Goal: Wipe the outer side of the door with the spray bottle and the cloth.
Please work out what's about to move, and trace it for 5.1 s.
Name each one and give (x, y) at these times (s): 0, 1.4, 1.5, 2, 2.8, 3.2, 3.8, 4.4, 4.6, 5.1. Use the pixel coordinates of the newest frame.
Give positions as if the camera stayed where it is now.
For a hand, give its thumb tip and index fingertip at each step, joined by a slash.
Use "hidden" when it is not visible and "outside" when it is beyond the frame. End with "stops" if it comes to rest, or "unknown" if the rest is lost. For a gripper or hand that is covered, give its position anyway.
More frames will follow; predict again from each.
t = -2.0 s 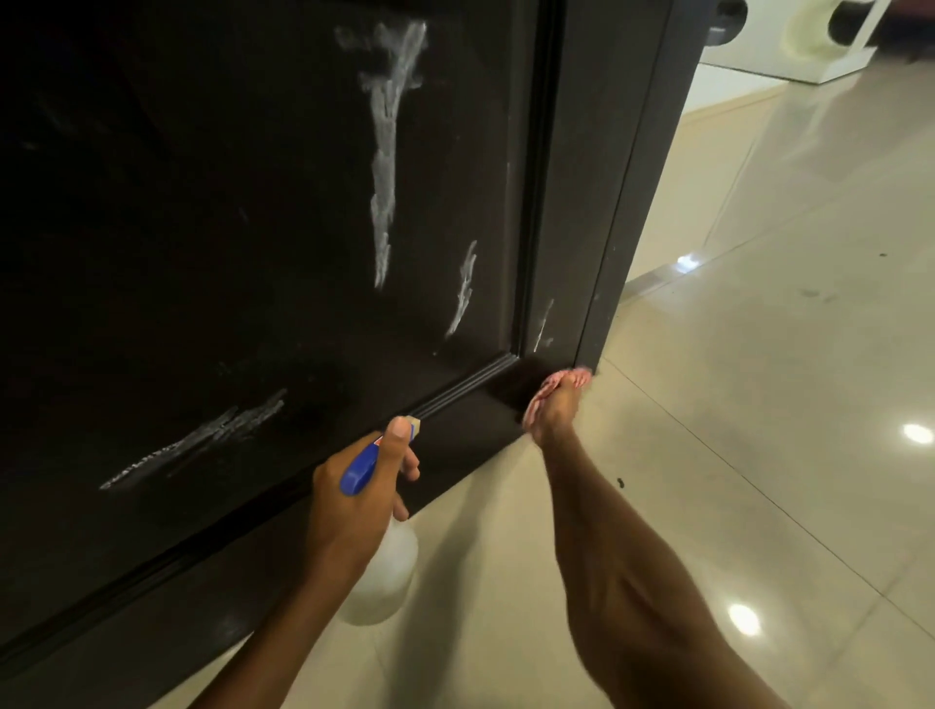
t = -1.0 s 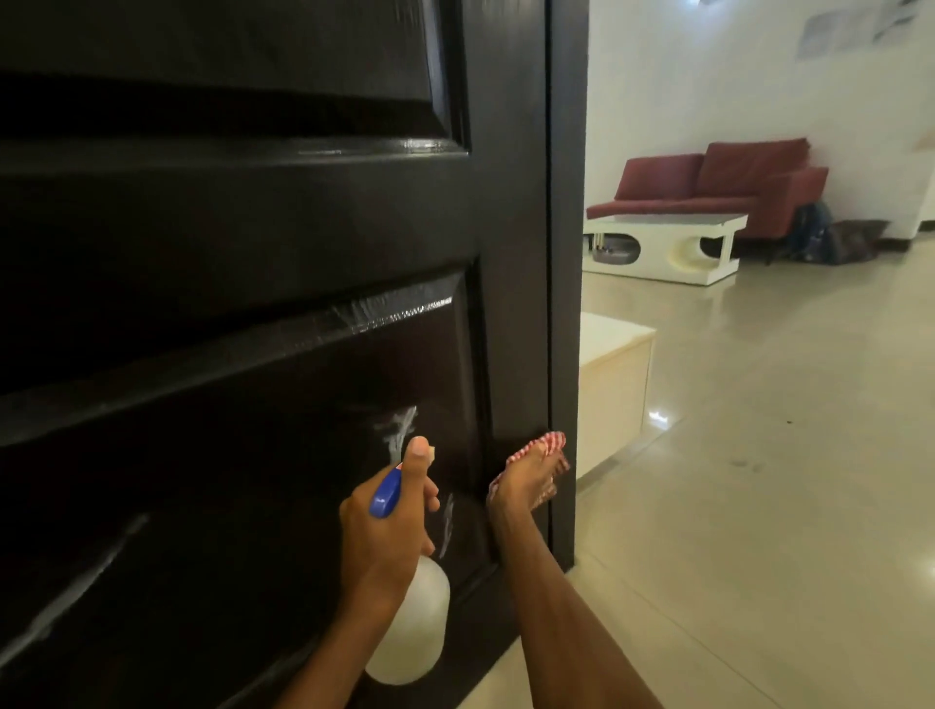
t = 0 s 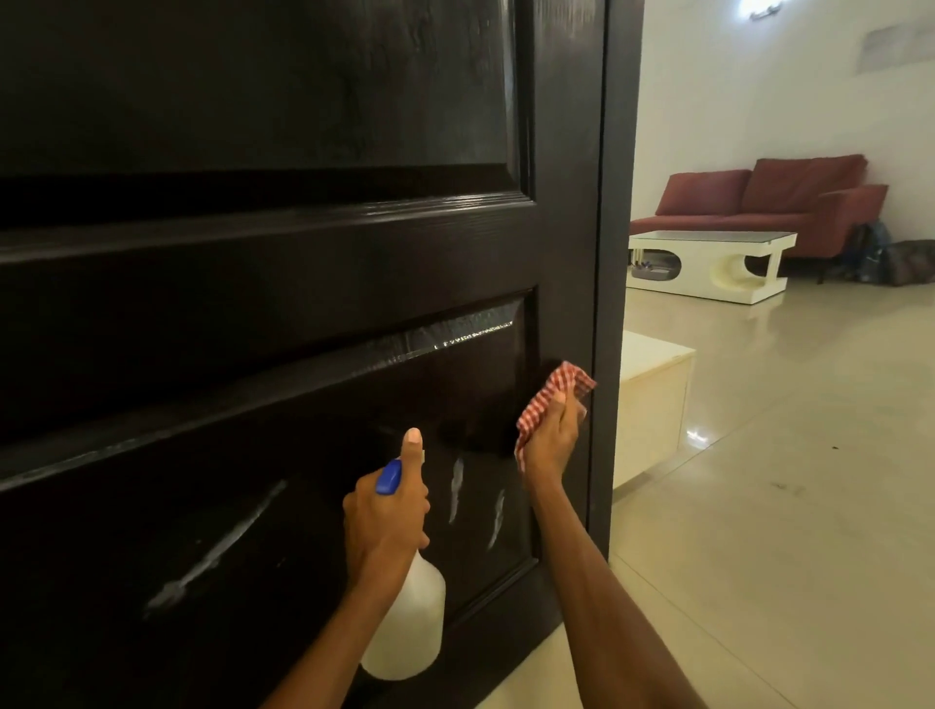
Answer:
white spray bottle with blue trigger head: (403, 592) outside outside (346, 697) outside outside outside outside outside outside
red and white checkered cloth: (549, 402) (389, 414) (455, 421) (506, 524) (470, 456) (316, 491) (164, 658) (199, 693) outside (384, 532)
left hand: (410, 436)/(419, 485) (292, 573)/(324, 586) (314, 558)/(344, 579) (347, 547)/(366, 579) (300, 581)/(330, 600) (159, 657)/(203, 686) outside outside outside outside
right hand: (563, 393)/(562, 388) (356, 446)/(390, 397) (439, 435)/(478, 405) (519, 508)/(525, 510) (450, 463)/(495, 439) (300, 541)/(302, 479) outside outside outside (363, 540)/(421, 513)

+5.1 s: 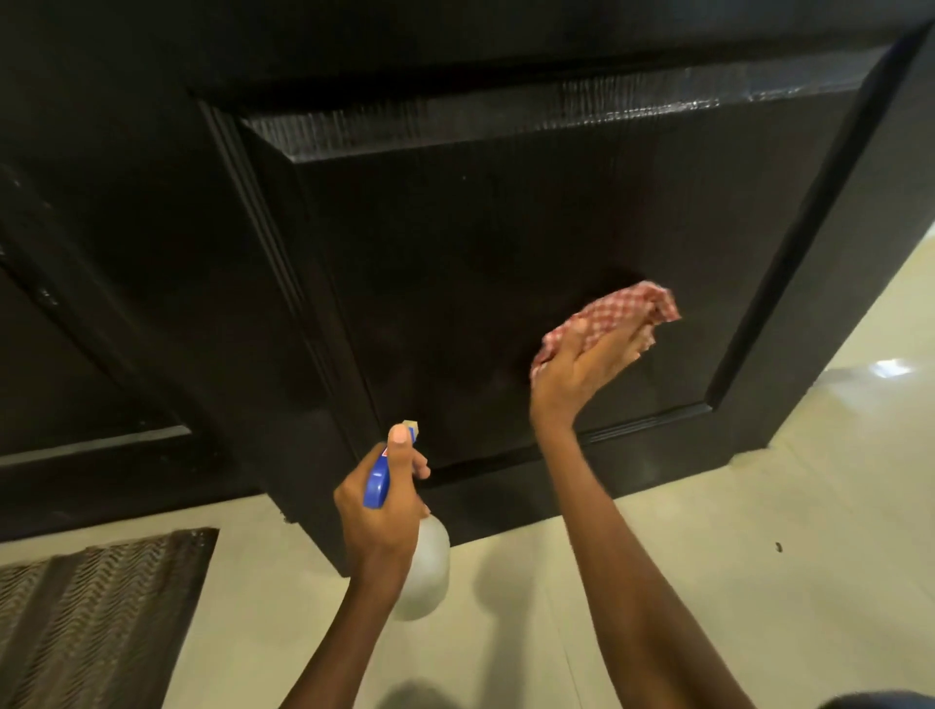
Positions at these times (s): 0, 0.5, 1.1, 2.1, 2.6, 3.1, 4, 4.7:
white spray bottle with blue trigger head: (418, 544) (444, 505) (467, 514) (421, 579) (415, 554) (443, 400) hidden hidden
red and white checkered cloth: (603, 319) (674, 332) (611, 396) (636, 413) (565, 447) (630, 343) hidden hidden
dark paneled door with silver knob: (526, 146) (526, 146) (526, 146) (526, 146) (526, 146) (526, 146) (526, 146) outside
left hand: (395, 436)/(422, 463) (428, 400)/(450, 431) (454, 407)/(475, 440) (412, 484)/(424, 498) (397, 456)/(414, 480) (369, 239)/(409, 330) unknown
right hand: (586, 318)/(642, 312) (682, 326)/(709, 338) (590, 404)/(628, 387) (639, 419)/(650, 421) (576, 439)/(586, 440) (663, 319)/(629, 342) unknown

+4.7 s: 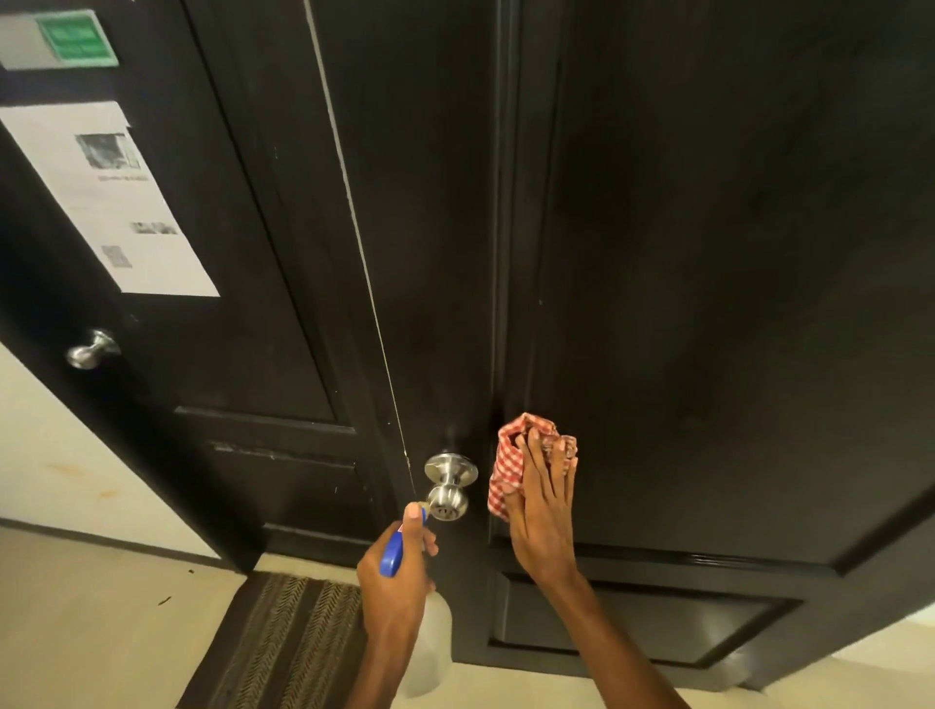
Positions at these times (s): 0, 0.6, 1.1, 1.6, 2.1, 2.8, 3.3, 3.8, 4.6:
white spray bottle with blue trigger head: (424, 617) (386, 624) (380, 601) (333, 622) (324, 628) (290, 663) (286, 638) (286, 629) (276, 618)
red and white checkered cloth: (526, 453) (503, 470) (509, 485) (442, 478) (443, 482) (440, 489) (441, 497) (435, 477) (427, 471)
dark paneled door with silver knob: (672, 292) (645, 316) (652, 312) (625, 320) (621, 331) (627, 342) stops
left hand: (413, 514)/(432, 543) (401, 513)/(417, 545) (407, 474)/(416, 515) (348, 503)/(367, 535) (343, 504)/(364, 533) (320, 529)/(343, 565) (317, 508)/(337, 543) (316, 503)/(341, 532) (306, 494)/(327, 530)
right hand: (512, 478)/(532, 433) (496, 486)/(522, 447) (495, 499)/(531, 461) (427, 508)/(445, 466) (425, 502)/(457, 466) (426, 488)/(448, 460) (459, 473)/(470, 475) (407, 502)/(423, 472) (408, 501)/(420, 464)

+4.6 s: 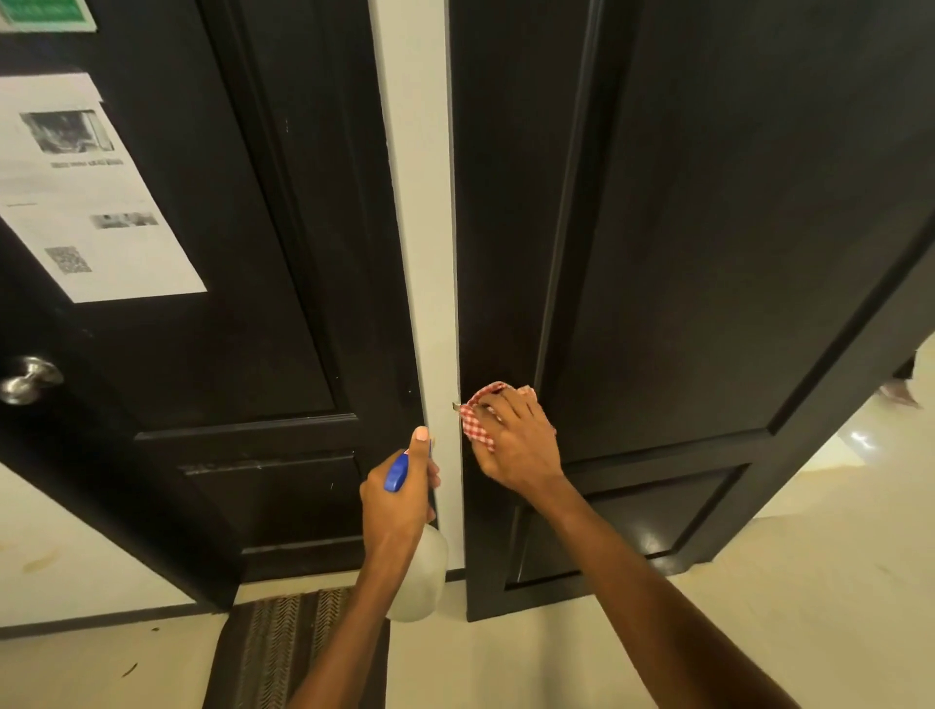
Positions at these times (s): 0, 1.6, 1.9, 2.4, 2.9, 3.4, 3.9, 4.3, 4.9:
white spray bottle with blue trigger head: (418, 548) (435, 537) (434, 532) (430, 538) (442, 546) (446, 555) (446, 552) (432, 556) (437, 550)
red and white checkered cloth: (486, 411) (522, 424) (485, 418) (489, 419) (504, 433) (520, 430) (500, 439) (517, 448) (507, 451)
left hand: (417, 435)/(432, 469) (443, 430)/(453, 465) (444, 424)/(451, 457) (436, 425)/(447, 459) (444, 432)/(455, 466) (446, 437)/(459, 470) (447, 437)/(460, 472) (432, 440)/(448, 474) (443, 437)/(456, 469)
right hand: (475, 440)/(477, 406) (532, 397)/(519, 398) (486, 455)/(481, 414) (473, 445)/(485, 411) (517, 405)/(515, 410) (544, 409)/(555, 407) (502, 445)/(525, 409) (535, 444)/(526, 437) (518, 452)/(528, 438)

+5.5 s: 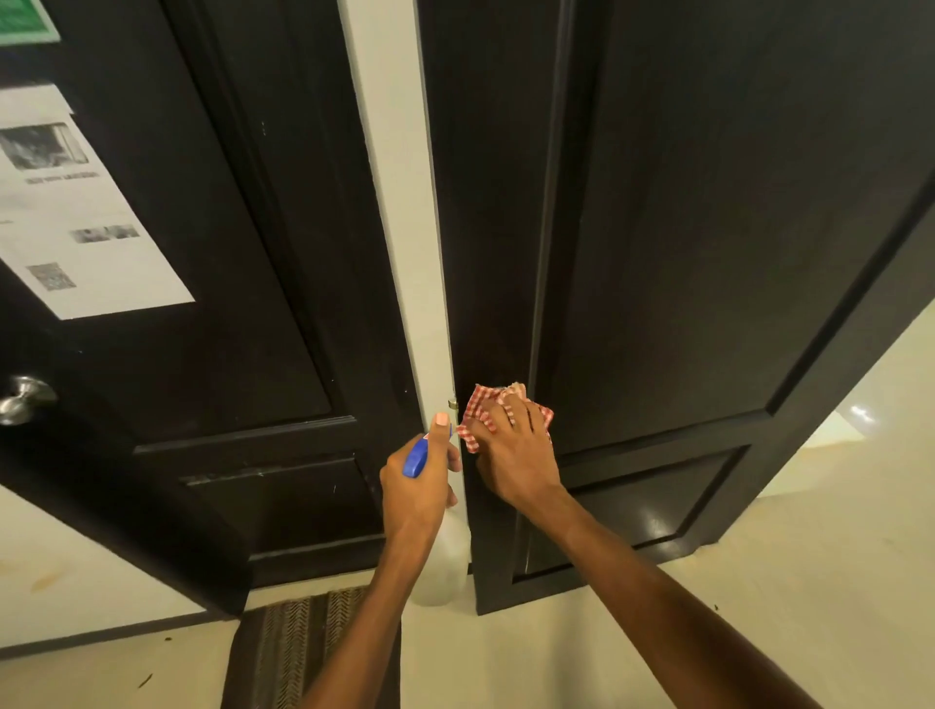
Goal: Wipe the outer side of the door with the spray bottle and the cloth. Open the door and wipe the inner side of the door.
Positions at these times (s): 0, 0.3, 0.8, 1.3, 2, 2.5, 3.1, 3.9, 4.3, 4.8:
white spray bottle with blue trigger head: (437, 535) (437, 540) (441, 602) outside outside outside outside outside outside outside
red and white checkered cloth: (497, 409) (497, 408) (497, 428) (632, 585) outside outside outside outside outside outside
dark paneled door with silver knob: (672, 241) (679, 228) (708, 222) (887, 319) outside outside outside outside outside outside
left hand: (437, 420)/(453, 458) (433, 427)/(450, 454) (435, 471)/(452, 502) (535, 641)/(548, 658) outside outside outside outside outside outside
right hand: (480, 465)/(476, 420) (474, 440)/(506, 400) (480, 450)/(505, 410) (606, 623)/(641, 557) outside outside outside outside outside outside

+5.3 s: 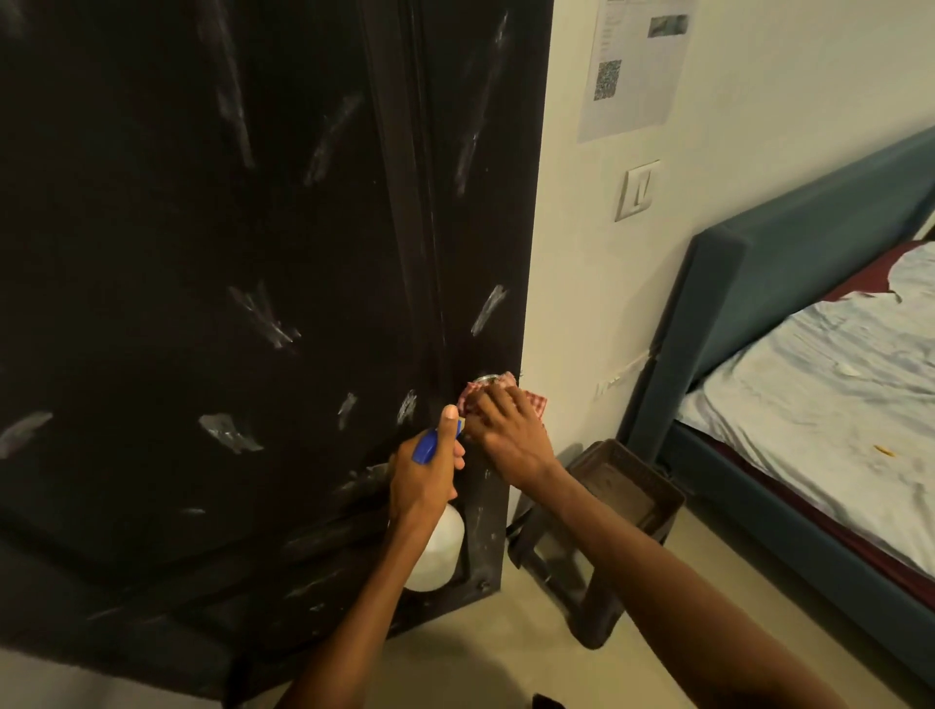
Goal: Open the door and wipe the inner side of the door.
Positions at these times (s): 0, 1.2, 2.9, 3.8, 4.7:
white spray bottle with blue trigger head: (435, 526) (412, 515) (411, 528) (438, 509) (418, 470)
red and white checkered cloth: (500, 396) (491, 382) (493, 427) (494, 398) (516, 365)
left hand: (448, 410)/(461, 446) (413, 398)/(430, 437) (416, 410)/(432, 448) (438, 393)/(452, 431) (424, 342)/(441, 386)
right hand: (485, 448)/(464, 412) (461, 398)/(461, 379) (509, 395)/(513, 382) (488, 420)/(490, 384) (530, 336)/(542, 325)

